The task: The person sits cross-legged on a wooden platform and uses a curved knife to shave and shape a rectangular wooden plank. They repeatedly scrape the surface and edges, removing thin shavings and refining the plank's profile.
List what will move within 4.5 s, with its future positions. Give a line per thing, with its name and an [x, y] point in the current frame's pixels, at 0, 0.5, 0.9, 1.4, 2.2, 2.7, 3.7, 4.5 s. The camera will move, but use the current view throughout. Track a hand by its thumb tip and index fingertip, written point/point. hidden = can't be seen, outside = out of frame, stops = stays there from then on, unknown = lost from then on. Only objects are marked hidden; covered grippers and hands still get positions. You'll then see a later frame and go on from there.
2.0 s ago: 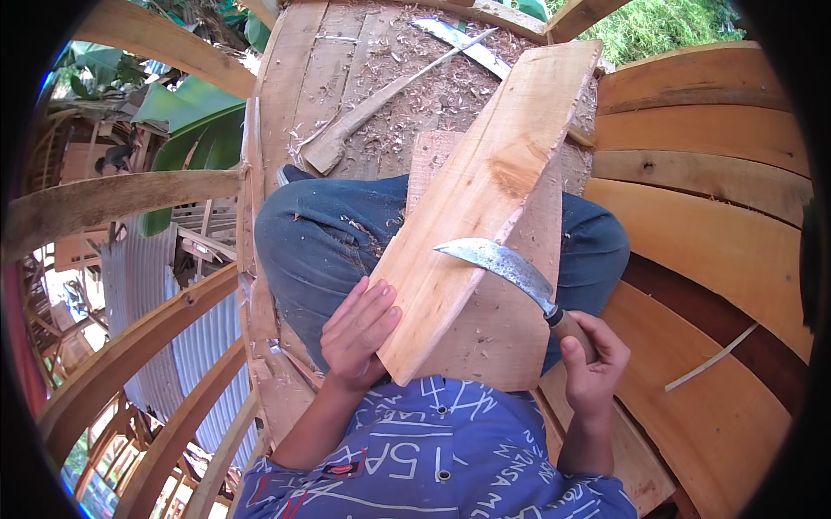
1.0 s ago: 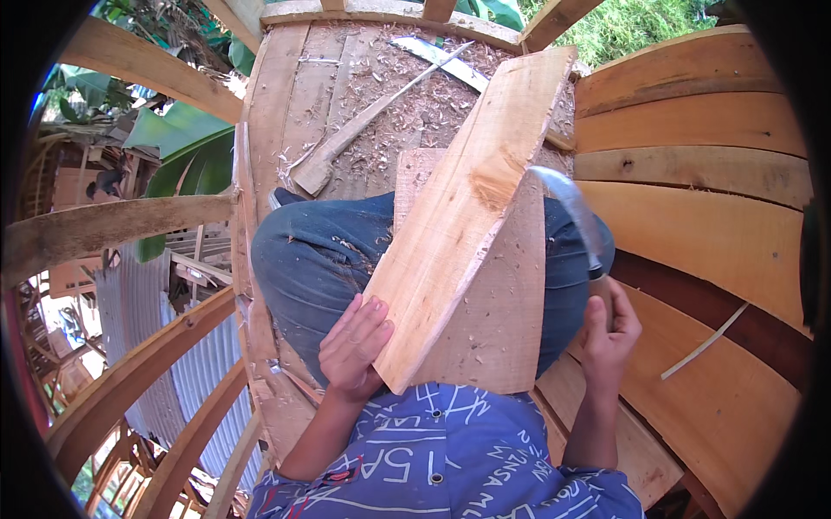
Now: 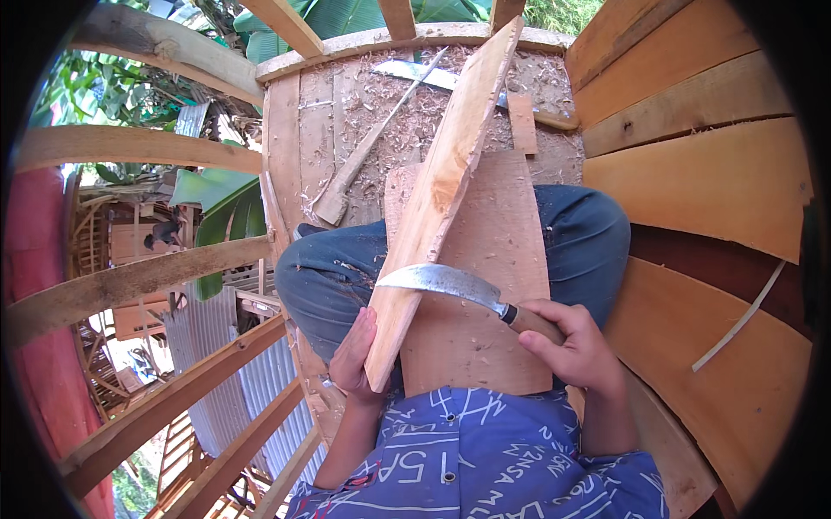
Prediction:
light wooden plank with a knot: [435, 201] [442, 199] [437, 201] [439, 200] [444, 200] [438, 202] [416, 177] [363, 199]
curved knife with wooden handle: [482, 293] [495, 282] [469, 317] [594, 224] [494, 270] [573, 232] [547, 106] [513, 96]
left hand: [387, 340]/[375, 322] [397, 355]/[376, 319] [389, 345]/[376, 324] [388, 339]/[381, 323] [395, 338]/[385, 321] [393, 336]/[379, 318] [363, 346]/[356, 314] [292, 307]/[298, 284]
right hand: [520, 339]/[515, 314] [530, 325]/[534, 301] [528, 332]/[528, 309] [598, 285]/[604, 262] [528, 319]/[530, 293] [587, 296]/[583, 273] [545, 152]/[541, 168] [522, 131]/[517, 140]

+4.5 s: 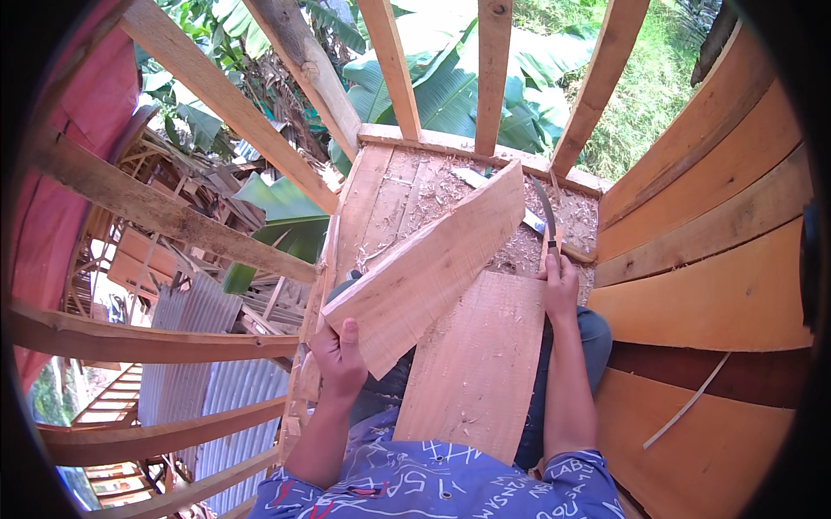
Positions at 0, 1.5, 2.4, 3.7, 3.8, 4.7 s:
light wooden plank with a knot: [428, 266] [445, 275] [446, 280] [467, 308] [466, 302] [485, 300]
curved knife with wooden handle: [551, 227] [433, 334] [450, 310] [525, 285] [497, 322] [561, 295]
left hand: [346, 320]/[353, 308] [417, 365]/[410, 349] [427, 373]/[418, 356] [422, 398]/[411, 385] [426, 397]/[415, 384] [431, 410]/[421, 399]
right hand: [549, 255]/[544, 262] [433, 345]/[454, 351] [446, 317]/[472, 328] [521, 297]/[536, 318] [493, 330]/[513, 348] [559, 306]/[568, 333]

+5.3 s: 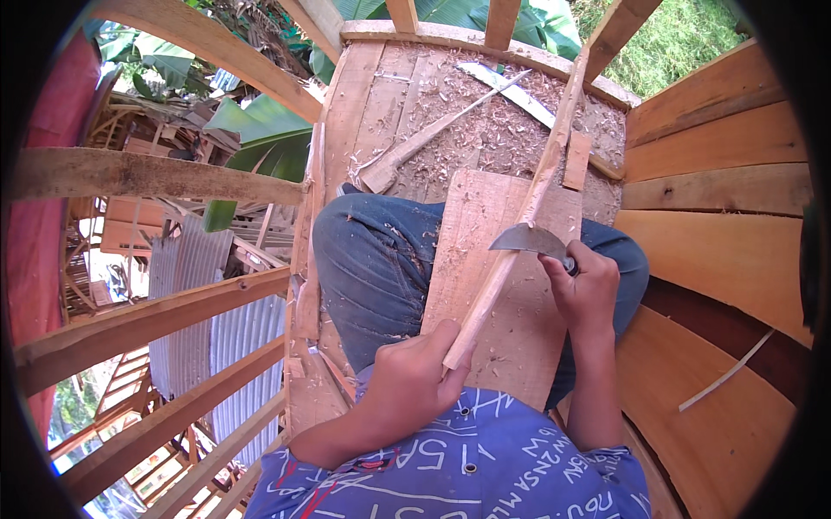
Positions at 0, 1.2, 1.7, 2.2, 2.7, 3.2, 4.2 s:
light wooden plank with a knot: [531, 214] [515, 205] [510, 198] [504, 198] [503, 201] [516, 200] [518, 198]
curved knife with wooden handle: [551, 247] [536, 246] [517, 243] [529, 234] [509, 259] [535, 248] [519, 255]
left hand: [466, 349]/[455, 337] [463, 346]/[452, 335] [460, 333]/[446, 325] [448, 328]/[439, 314] [443, 331]/[436, 313] [442, 332]/[434, 318] [437, 331]/[429, 319]
right hand: [527, 263]/[563, 274] [520, 268]/[557, 280] [524, 270]/[529, 274] [527, 287]/[523, 266] [542, 282]/[526, 273] [553, 285]/[536, 270] [536, 294]/[525, 301]

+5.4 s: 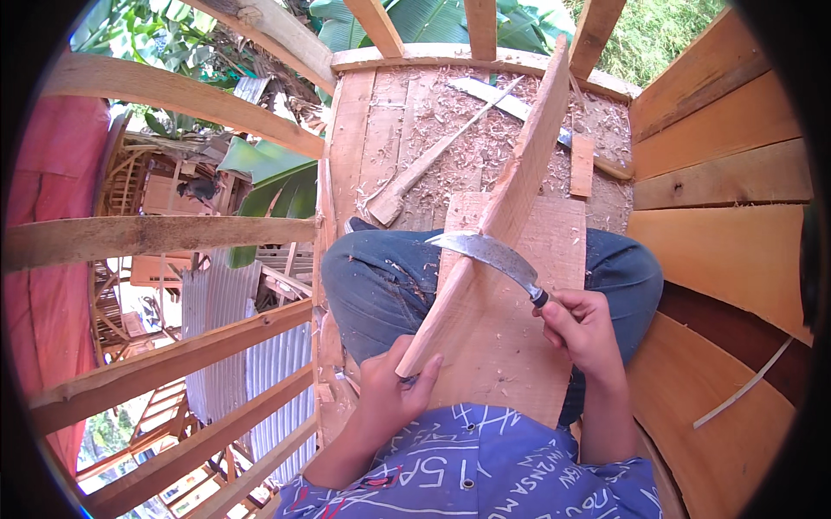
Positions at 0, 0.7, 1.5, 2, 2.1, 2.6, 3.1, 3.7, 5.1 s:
light wooden plank with a knot: [500, 221] [502, 228] [464, 231] [468, 241] [470, 241] [498, 254] [490, 292] [457, 359] [413, 315]
curved knife with wooden handle: [521, 274] [650, 210] [542, 243] [552, 252] [560, 252] [612, 252] [624, 303] [568, 264] [561, 263]
left hand: [436, 362]/[428, 348] [439, 367]/[429, 349] [427, 351]/[420, 321] [440, 357]/[436, 321] [444, 360]/[444, 324] [430, 368]/[424, 332] [441, 354]/[466, 333] [432, 415]/[449, 404] [451, 319]/[427, 312]
right hand: [544, 305]/[537, 320] [638, 246]/[620, 260] [540, 291]/[543, 298] [503, 319]/[521, 296] [507, 318]/[529, 301] [550, 326]/[582, 301] [576, 371]/[605, 328] [588, 371]/[571, 318] [532, 324]/[532, 300]

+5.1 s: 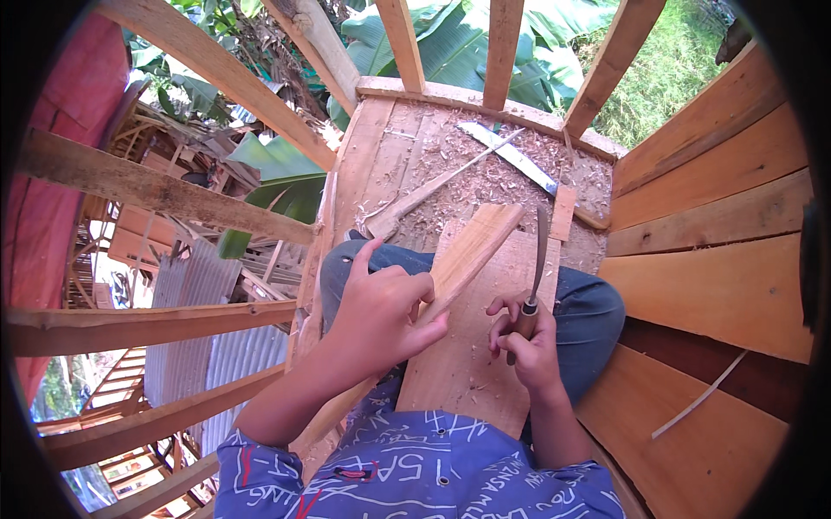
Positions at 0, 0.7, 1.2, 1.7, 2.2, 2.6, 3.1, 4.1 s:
light wooden plank with a knot: [409, 309] [420, 313] [418, 307] [416, 310] [416, 307] [424, 309] [420, 306] [429, 304]
curved knife with wooden handle: [536, 285] [519, 279] [491, 305] [473, 305] [493, 283] [565, 213] [488, 290] [578, 225]
left hand: [440, 317]/[421, 308] [476, 305]/[450, 238] [454, 308]/[438, 240] [442, 319]/[437, 257] [437, 310]/[439, 262] [441, 317]/[438, 261] [437, 316]/[437, 262] [448, 325]/[439, 265]
right hand: [506, 335]/[509, 314] [501, 330]/[508, 322] [490, 333]/[498, 322] [483, 322]/[502, 331] [489, 293]/[525, 306] [556, 239]/[573, 273] [479, 295]/[513, 307] [563, 234]/[579, 269]

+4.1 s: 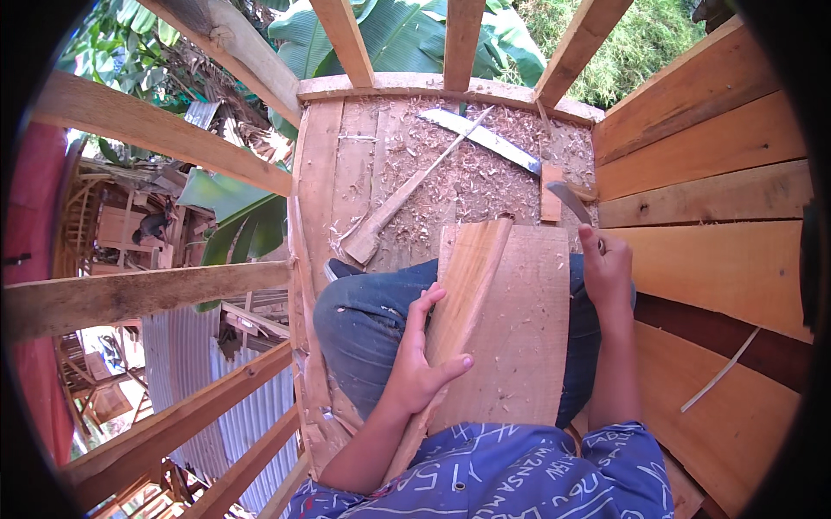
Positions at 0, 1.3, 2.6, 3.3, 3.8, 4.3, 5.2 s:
light wooden plank with a knot: [445, 340] [474, 344] [495, 361] [478, 362] [489, 323] stops
curved knife with wooden handle: [582, 215] [606, 285] [586, 315] [539, 302] [495, 339] [496, 323] [508, 305]
left hand: [472, 361]/[443, 291] [455, 357]/[425, 307] [454, 409]/[466, 362] [404, 431]/[406, 399] [443, 405]/[441, 377] [454, 410]/[447, 384] [452, 408]/[444, 386]
right hand: [570, 230]/[587, 259] [547, 326]/[534, 283] [537, 332]/[543, 299] [533, 313]/[535, 291] [497, 359]/[515, 354] [496, 335]/[522, 329] [499, 317]/[536, 312]

